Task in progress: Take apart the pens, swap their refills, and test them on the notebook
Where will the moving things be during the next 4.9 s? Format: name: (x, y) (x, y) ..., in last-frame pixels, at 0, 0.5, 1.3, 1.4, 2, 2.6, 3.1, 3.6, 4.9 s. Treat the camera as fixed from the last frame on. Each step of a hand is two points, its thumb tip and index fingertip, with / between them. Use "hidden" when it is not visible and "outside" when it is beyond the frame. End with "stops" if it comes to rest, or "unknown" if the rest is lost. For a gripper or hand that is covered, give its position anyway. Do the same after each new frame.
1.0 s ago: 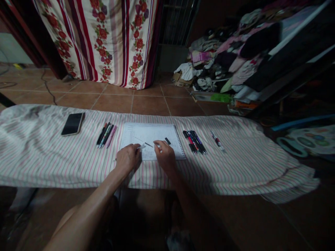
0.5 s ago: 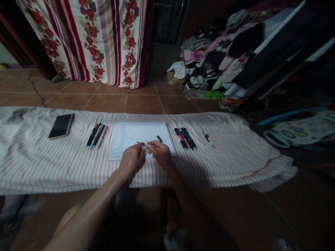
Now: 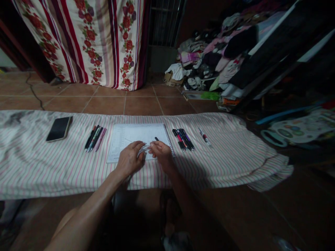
clear pen barrel with black end: (144, 149) (143, 141) (125, 140) (121, 140) (120, 141) (114, 141) (118, 139) (121, 139) (117, 141)
left hand: (142, 153)/(145, 145) (125, 142)/(123, 139) (126, 140)/(126, 140) (122, 140)/(122, 141) (122, 142)/(121, 142) (116, 140)/(116, 143) (119, 138)/(119, 139) (123, 140)/(123, 139) (117, 140)/(115, 140)
right hand: (151, 144)/(150, 145) (158, 139)/(157, 141) (156, 137)/(156, 135) (161, 138)/(161, 135) (165, 144)/(163, 140) (156, 140)/(156, 137) (160, 139)/(157, 137) (161, 138)/(159, 136) (148, 140)/(145, 139)

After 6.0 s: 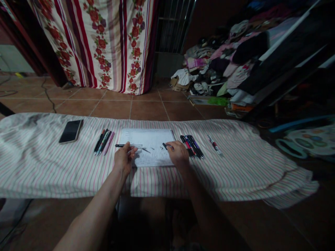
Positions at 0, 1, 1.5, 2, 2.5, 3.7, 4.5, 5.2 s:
clear pen barrel with black end: (128, 146) (135, 146) (144, 152) (137, 152) (130, 151) (136, 150) (149, 148) (148, 149)
thin black ink refill: (143, 149) (143, 149) (143, 149) (143, 149) (142, 148) (163, 142) (179, 143) (174, 141)
left hand: (130, 144)/(129, 146) (139, 147)/(138, 146) (146, 152)/(146, 156) (135, 155)/(137, 153) (129, 154)/(130, 154) (135, 152)/(136, 153) (148, 151)/(148, 148) (144, 154)/(147, 149)
right hand: (168, 147)/(165, 145) (151, 150)/(149, 144) (157, 143)/(154, 144) (150, 146)/(148, 145) (146, 150)/(146, 151) (165, 142)/(163, 141) (185, 140)/(182, 137) (180, 138)/(176, 135)

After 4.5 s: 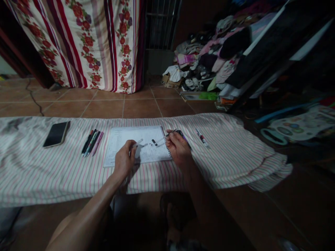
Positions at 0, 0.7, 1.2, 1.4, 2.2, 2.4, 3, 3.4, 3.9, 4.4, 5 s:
thin black ink refill: (164, 138) (160, 136) (156, 138) (155, 139) (152, 141) (152, 141) (149, 143) (148, 144) stops
left hand: (135, 148)/(136, 145) (132, 151)/(135, 146) (130, 154)/(132, 150) (130, 154)/(132, 150) (131, 154)/(133, 150) (131, 153)/(133, 150) stops
right hand: (170, 134)/(167, 132) (165, 132)/(162, 131) (161, 133)/(160, 133) (161, 134)/(160, 133) (159, 134)/(157, 134) (158, 135)/(157, 134) (155, 135)/(154, 134) stops

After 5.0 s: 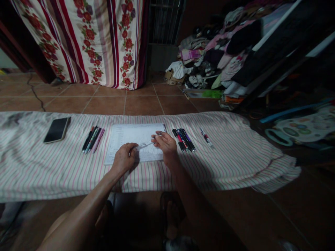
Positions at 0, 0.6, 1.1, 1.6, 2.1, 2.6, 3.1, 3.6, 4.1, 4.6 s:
clear pen barrel with black end: (138, 148) (138, 148) (134, 148) (128, 147) (127, 149) (125, 149) (128, 149) (132, 149) stops
thin black ink refill: (149, 144) (142, 145) (138, 145) (134, 144) (132, 145) (130, 145) (134, 146) (138, 145) stops
small pen spring: hidden hidden hidden (144, 144) (143, 143) (142, 140) (146, 137) (147, 139) (143, 142) (142, 142)
left hand: (134, 150)/(137, 146) (136, 150)/(140, 144) (137, 147)/(137, 146) (131, 148)/(131, 146) (128, 149)/(129, 147) (126, 149)/(126, 146) (130, 149)/(130, 147) (134, 149)/(135, 147) stops
right hand: (156, 135)/(156, 133) (146, 141)/(145, 140) (142, 144)/(140, 142) (151, 143)/(147, 142) (143, 144)/(143, 144) (142, 141)/(142, 141) (148, 138)/(146, 135) (150, 138)/(149, 137) (146, 140)/(145, 138) (145, 140)/(144, 139)

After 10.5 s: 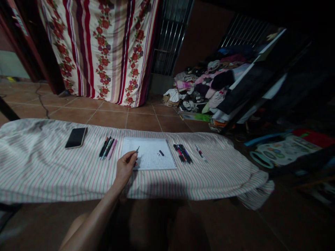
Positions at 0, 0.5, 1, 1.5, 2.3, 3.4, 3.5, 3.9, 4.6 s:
clear pen barrel with black end: (133, 155) (137, 153) (148, 153) (150, 154) stops
thin black ink refill: (138, 149) (141, 148) hidden hidden hidden (153, 150) (153, 150) hidden hidden
left hand: (138, 154)/(137, 152) (141, 152)/(141, 150) (150, 153)/(151, 152) (153, 155)/(154, 156) stops

